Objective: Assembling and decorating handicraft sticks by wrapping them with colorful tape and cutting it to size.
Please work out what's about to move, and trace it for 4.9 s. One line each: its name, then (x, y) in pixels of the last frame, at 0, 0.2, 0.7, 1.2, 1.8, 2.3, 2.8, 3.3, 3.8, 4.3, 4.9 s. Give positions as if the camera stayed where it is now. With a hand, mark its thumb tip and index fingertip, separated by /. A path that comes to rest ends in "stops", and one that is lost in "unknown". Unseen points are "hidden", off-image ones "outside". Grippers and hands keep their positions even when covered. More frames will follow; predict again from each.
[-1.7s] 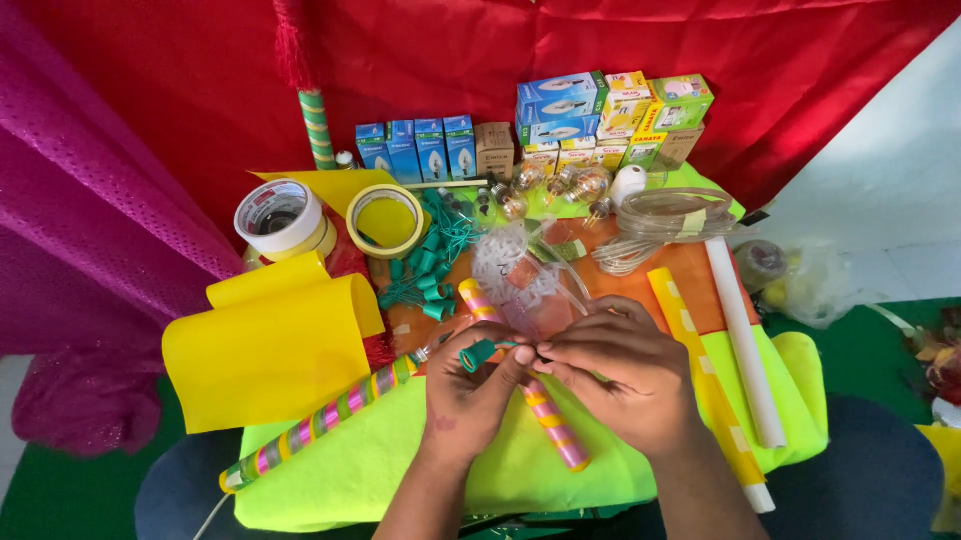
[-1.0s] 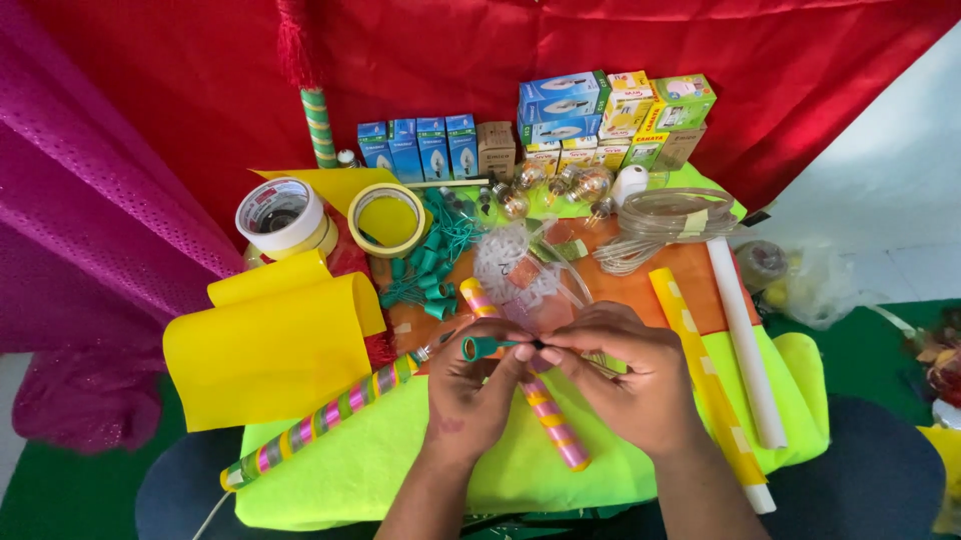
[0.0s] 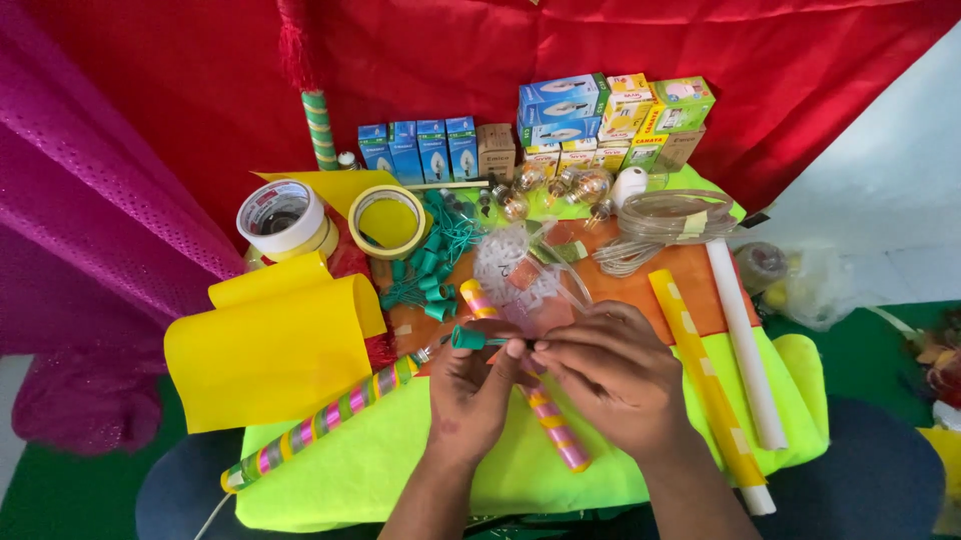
right hand: (539, 354)/(542, 354) (542, 351)/(546, 350) (532, 361)/(545, 333) (533, 355)/(543, 345) (533, 353)/(540, 351) (529, 355)/(538, 349) (536, 352)/(547, 347) (532, 365)/(548, 353) (538, 355)/(546, 347) (541, 349)/(550, 351) (528, 356)/(533, 352)

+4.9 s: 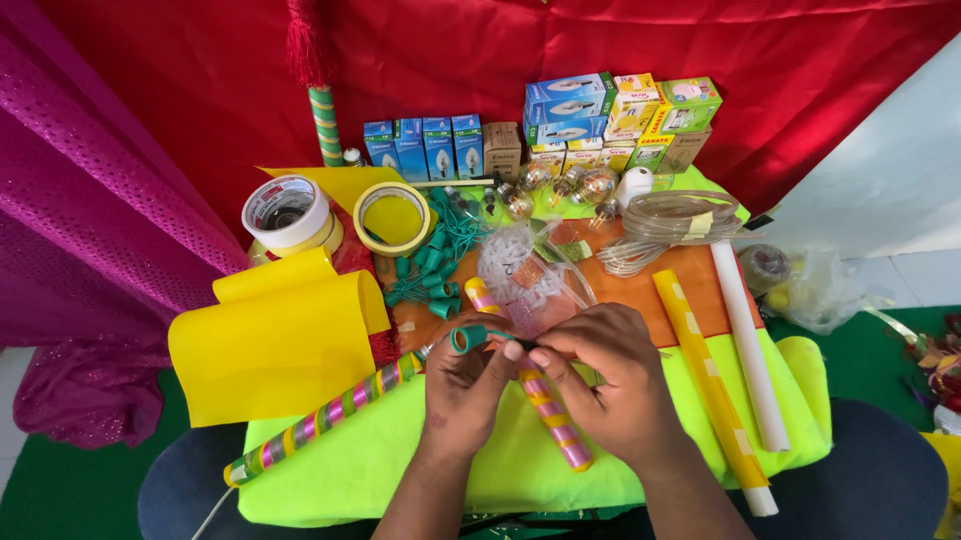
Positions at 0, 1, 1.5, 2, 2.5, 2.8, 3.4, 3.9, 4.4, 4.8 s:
green bulb socket with clear wire: (517, 341) (612, 230) (598, 226) (709, 220) (638, 226) (551, 281) (531, 299) (514, 269) stops
pink and yellow striped stick: (532, 381) (526, 376) (522, 382) (497, 438) (485, 431) (474, 411) (480, 409) (506, 409) stops
left hand: (514, 344)/(511, 341) (516, 346)/(489, 333) (519, 365)/(494, 324) (496, 425)/(535, 396) (498, 411)/(519, 377) (477, 379)/(487, 358) (492, 376)/(506, 341) (519, 374)/(514, 354) (509, 377)/(501, 371) (510, 374)/(502, 369)
right hand: (534, 354)/(539, 350) (628, 323)/(623, 315) (614, 318)/(611, 308) (665, 293)/(677, 267) (615, 316)/(629, 292) (580, 359)/(575, 330) (586, 337)/(591, 319) (597, 346)/(606, 327) (614, 343)/(628, 335) (609, 277)/(592, 254)

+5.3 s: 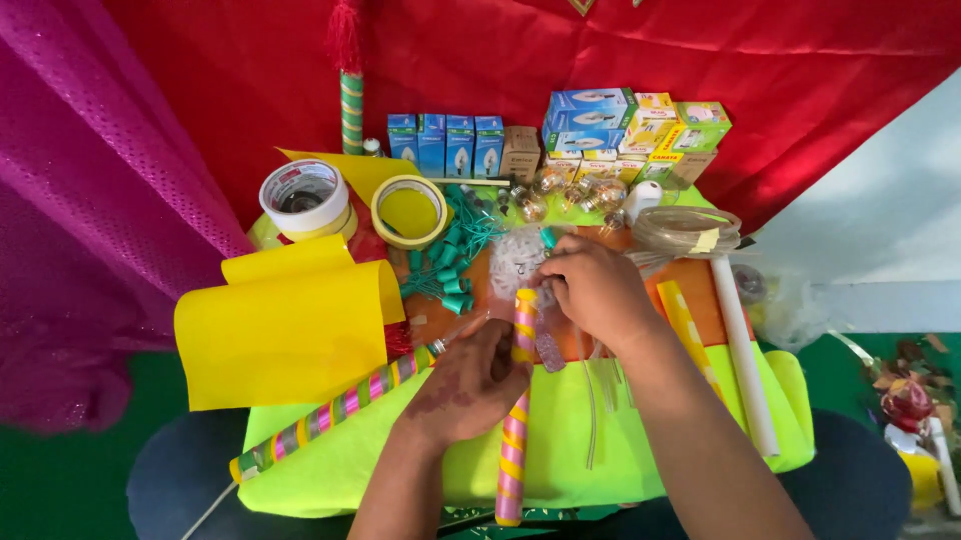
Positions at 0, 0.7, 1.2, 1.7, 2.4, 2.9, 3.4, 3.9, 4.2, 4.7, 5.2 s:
pink glitter strip: (547, 342) (568, 328) (584, 317) (572, 326) (553, 353) (567, 339) (558, 384) stops
cream masking tape roll: (408, 212) (408, 212) (408, 212) (408, 212) (408, 212) (408, 212) (408, 212) (408, 212) (406, 210) (475, 234) (533, 321)
triangular yellow sheet: (360, 172) (360, 172) (360, 172) (360, 172) (360, 172) (360, 172) (360, 172) (360, 172) (360, 172) (381, 217) (401, 217)
left hand: (522, 367)/(511, 368) (525, 365)/(529, 341) (542, 377)/(524, 325) (561, 374)/(553, 367) (552, 374)/(569, 337) (534, 357)/(537, 316) (515, 341)/(519, 310) (473, 316)/(471, 306) (474, 313)/(469, 309) (462, 318)/(453, 289) (506, 343)/(529, 321)
right hand: (555, 277)/(538, 281) (547, 336)/(555, 332) (576, 324)/(604, 304) (566, 333)/(600, 313) (536, 373)/(586, 305) (571, 346)/(594, 308) (570, 437)/(557, 386) (463, 253)/(448, 231) (418, 245)/(411, 235) (489, 285)/(498, 281) (594, 338)/(609, 304)

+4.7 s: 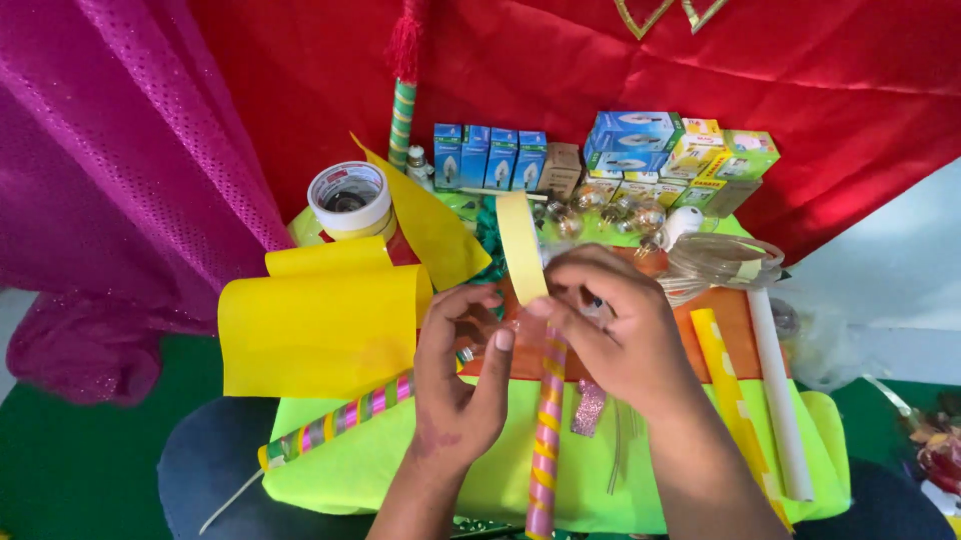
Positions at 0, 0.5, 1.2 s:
cream masking tape roll: (521, 249) (576, 339) (553, 311)
left hand: (502, 331)/(494, 301) (545, 359)/(567, 339) (558, 356)/(569, 337)
right hand: (531, 301)/(539, 297) (633, 363)/(651, 329) (574, 376)/(586, 344)

